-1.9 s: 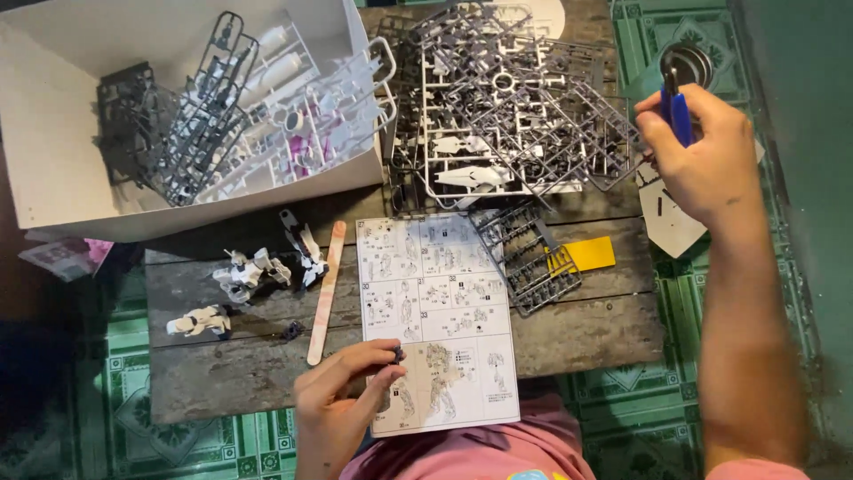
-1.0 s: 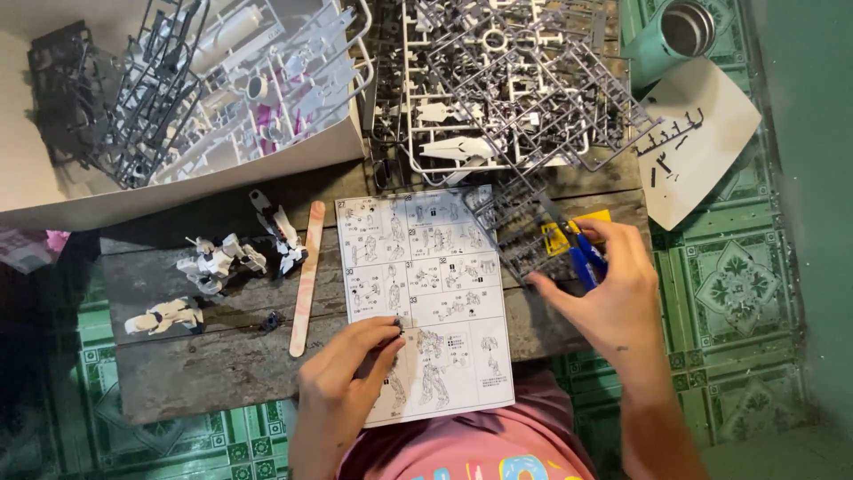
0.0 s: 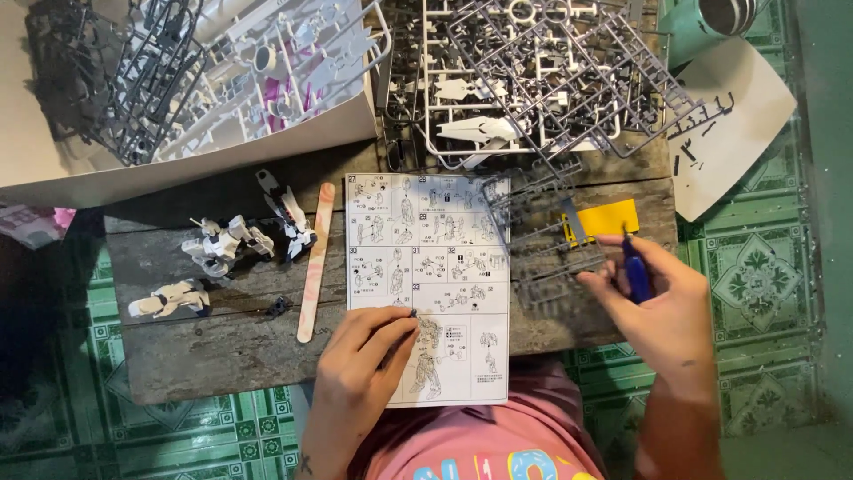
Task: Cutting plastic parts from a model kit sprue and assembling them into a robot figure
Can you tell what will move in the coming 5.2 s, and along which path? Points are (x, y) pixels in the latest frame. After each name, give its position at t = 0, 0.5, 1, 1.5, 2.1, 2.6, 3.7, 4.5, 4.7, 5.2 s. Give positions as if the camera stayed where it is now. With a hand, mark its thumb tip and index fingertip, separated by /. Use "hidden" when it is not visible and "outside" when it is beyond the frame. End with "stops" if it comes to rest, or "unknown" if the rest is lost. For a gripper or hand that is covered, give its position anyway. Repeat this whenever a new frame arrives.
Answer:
blue-handled nippers: (634, 268) (653, 277) (634, 279) (587, 286) (553, 301) (536, 351) (473, 378) stops
small dark gray sprue: (542, 240) (547, 253) (530, 278) (479, 296) (438, 326) (410, 314) (395, 343) (391, 352) (393, 349) (375, 334)
left hand: (417, 335)/(411, 323) (416, 334)/(413, 323) (414, 332)/(406, 314) (398, 333)/(388, 295) (457, 376)/(456, 333) (431, 351)/(422, 328) (425, 352)/(419, 336) (433, 351)/(423, 349) (435, 346)/(429, 339) (426, 353)/(397, 335)
right hand: (582, 280)/(601, 241) (609, 282)/(613, 261) (595, 285)/(591, 264) (553, 298)/(541, 282) (519, 308)/(505, 294) (542, 370)/(501, 379) (461, 393)/(472, 417) (461, 389)/(472, 404) (461, 386)/(473, 403) (463, 397)/(471, 409)

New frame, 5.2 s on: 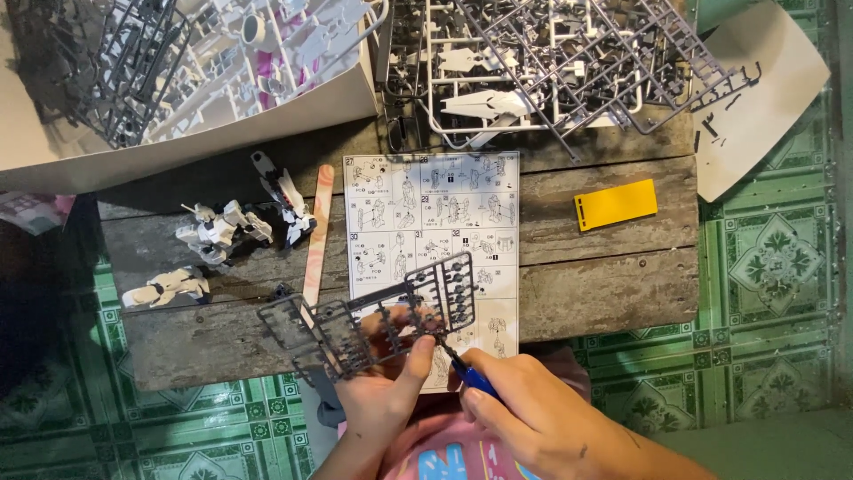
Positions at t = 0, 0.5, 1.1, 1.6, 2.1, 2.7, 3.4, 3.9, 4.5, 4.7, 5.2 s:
blue-handled nippers: (471, 376) (474, 372) (476, 370) (541, 334) (594, 259) stops
small dark gray sprue: (375, 324) (378, 328) (384, 329) (370, 314) (403, 309) (418, 325) (413, 341) (400, 366) (403, 358) (402, 354) (395, 352)
left hand: (427, 342)/(398, 323) (428, 342)/(401, 320) (433, 338)/(418, 319) (419, 336)/(384, 325) (447, 346)/(415, 325) (456, 348)/(440, 342) (462, 391)/(434, 341) (389, 346)/(420, 335) (430, 392)/(445, 373) (425, 385)/(457, 369) (387, 352)/(402, 337)
right hand: (464, 390)/(472, 401) (465, 385)/(470, 390) (467, 384)/(487, 391) (549, 351)/(522, 313) (527, 339)/(528, 277) (483, 341)/(472, 330) (478, 359)/(467, 350) (468, 378)/(461, 379) (464, 378)/(448, 369) (460, 381)/(444, 370) (462, 381)/(442, 361)

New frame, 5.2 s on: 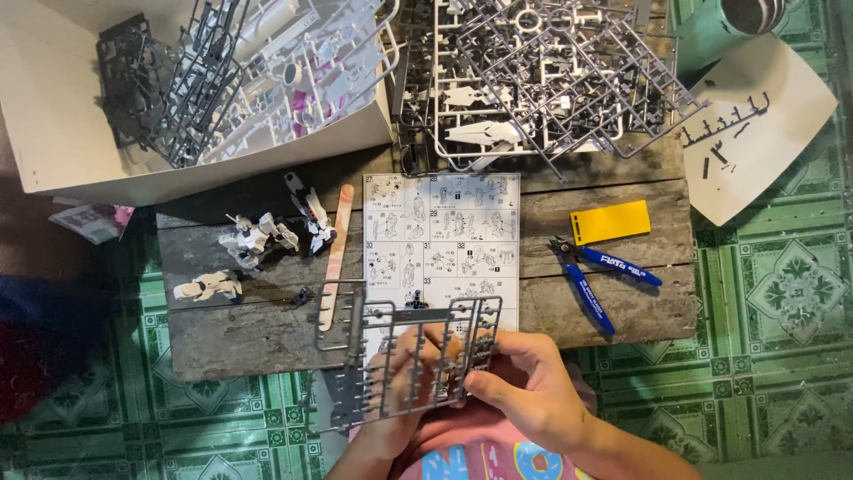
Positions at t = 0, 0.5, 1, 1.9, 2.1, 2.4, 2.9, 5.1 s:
small dark gray sprue: (408, 356) (406, 366) (420, 338) (439, 266) (436, 272) (439, 283) (441, 298) (469, 306)
left hand: (401, 361)/(416, 347) (446, 397)/(452, 384) (454, 381)/(427, 340) (459, 312)/(453, 286) (460, 304)/(461, 295) (465, 315)/(447, 308) (440, 324)/(422, 307) (471, 329)/(460, 309)
right hand: (466, 376)/(449, 359) (464, 379)/(457, 381) (475, 367)/(469, 359) (474, 313)/(473, 315) (475, 316)/(473, 300) (480, 323)/(475, 312) (508, 342)/(478, 328) (513, 335)/(493, 321)

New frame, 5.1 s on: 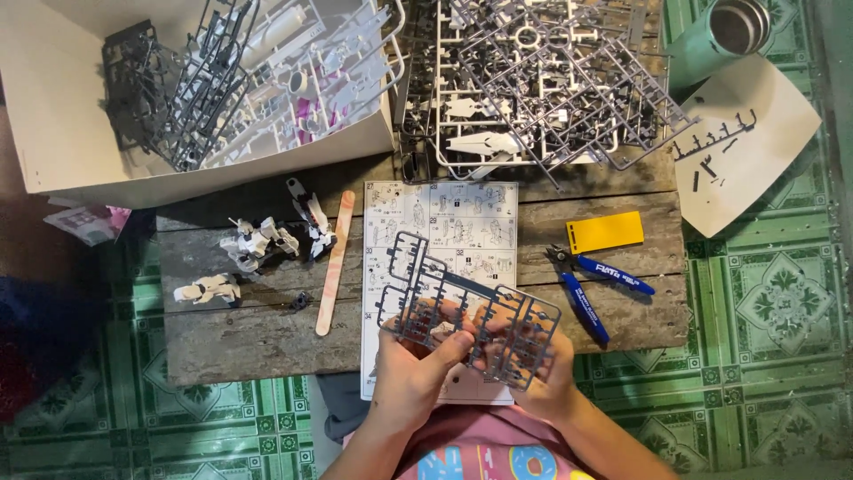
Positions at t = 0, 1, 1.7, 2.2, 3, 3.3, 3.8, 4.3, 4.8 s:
small dark gray sprue: (467, 313) (461, 316) (372, 303) (327, 256) (340, 237) (354, 258) stops
tiny gray plastic part: hidden hidden (498, 350) (497, 345) (490, 309) hidden hidden hidden hidden
left hand: (469, 336)/(458, 316) (460, 337)/(449, 314) (366, 321)/(344, 296) (350, 293)/(318, 264) (340, 269)/(251, 254) (353, 288)/(309, 263) (425, 325)/(415, 294) (435, 332)/(431, 307) (431, 330)/(423, 311)
right hand: (509, 342)/(490, 328) (513, 334)/(488, 338) (497, 357)/(491, 345) (498, 349)/(489, 343) (495, 314)/(498, 309) (508, 305)/(498, 296) (508, 303)/(508, 292) (504, 307)/(507, 297) (505, 307)/(507, 299)

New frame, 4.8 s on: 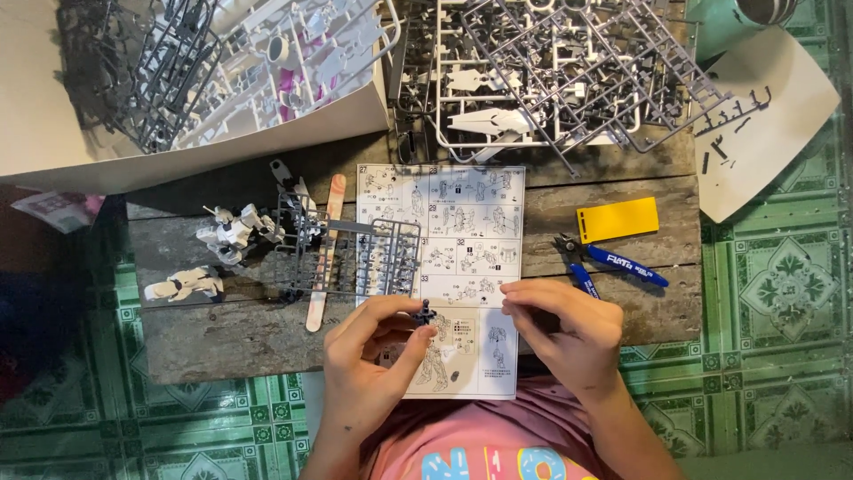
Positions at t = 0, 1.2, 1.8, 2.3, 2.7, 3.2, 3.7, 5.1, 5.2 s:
small dark robot joint subassembly: (424, 315) (435, 326) (442, 305) (447, 306) (457, 316) stops
tiny gray plastic part: hidden (506, 306) (502, 307) (499, 308) (497, 309) (494, 314) (491, 311) stops
left hand: (428, 328)/(420, 308) (443, 344)/(430, 325) (443, 321)/(437, 305) (446, 321)/(440, 304) (454, 330)/(449, 314) stops
right hand: (508, 303)/(510, 296) (503, 308)/(515, 302) (500, 301)/(500, 298) (501, 302)/(498, 297) (497, 318)/(503, 309) (499, 325)/(507, 319) (496, 323)/(502, 314) stops

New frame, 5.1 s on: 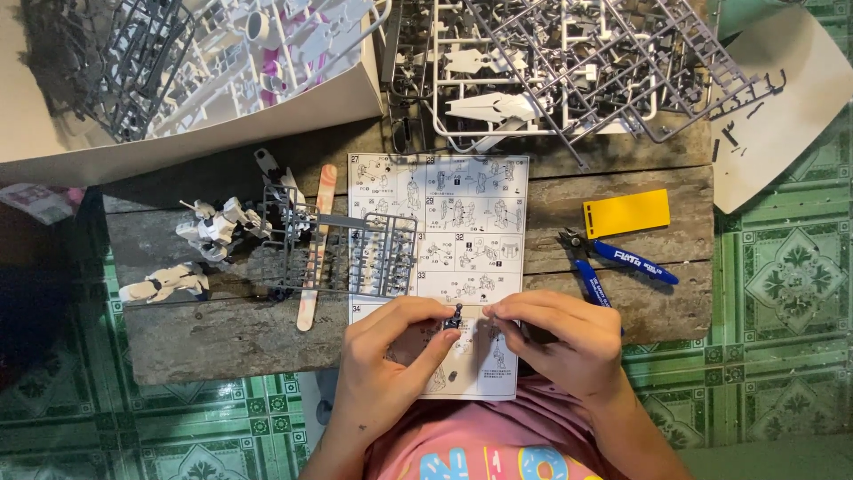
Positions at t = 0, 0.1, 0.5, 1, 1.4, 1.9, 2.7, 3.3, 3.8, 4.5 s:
small dark robot joint subassembly: (453, 317) (453, 318) (453, 323) (451, 323) (448, 322) (447, 325) (445, 322) (436, 335) (428, 345) (428, 337)
left hand: (454, 331)/(451, 317) (454, 330)/(451, 317) (456, 336)/(449, 324) (454, 341)/(446, 330) (442, 332)/(443, 327) (444, 337)/(444, 331) (439, 334)/(442, 330) (437, 346)/(429, 337) (418, 343)/(422, 339) (413, 342)/(415, 333)
right hand: (498, 321)/(501, 312) (497, 323)/(501, 314) (495, 323)/(500, 317) (496, 324)/(503, 321) (487, 324)/(491, 321) (460, 336)/(461, 333) (462, 334)/(452, 327) (442, 345)/(443, 329) (437, 361)/(447, 344) (450, 384)/(457, 376)

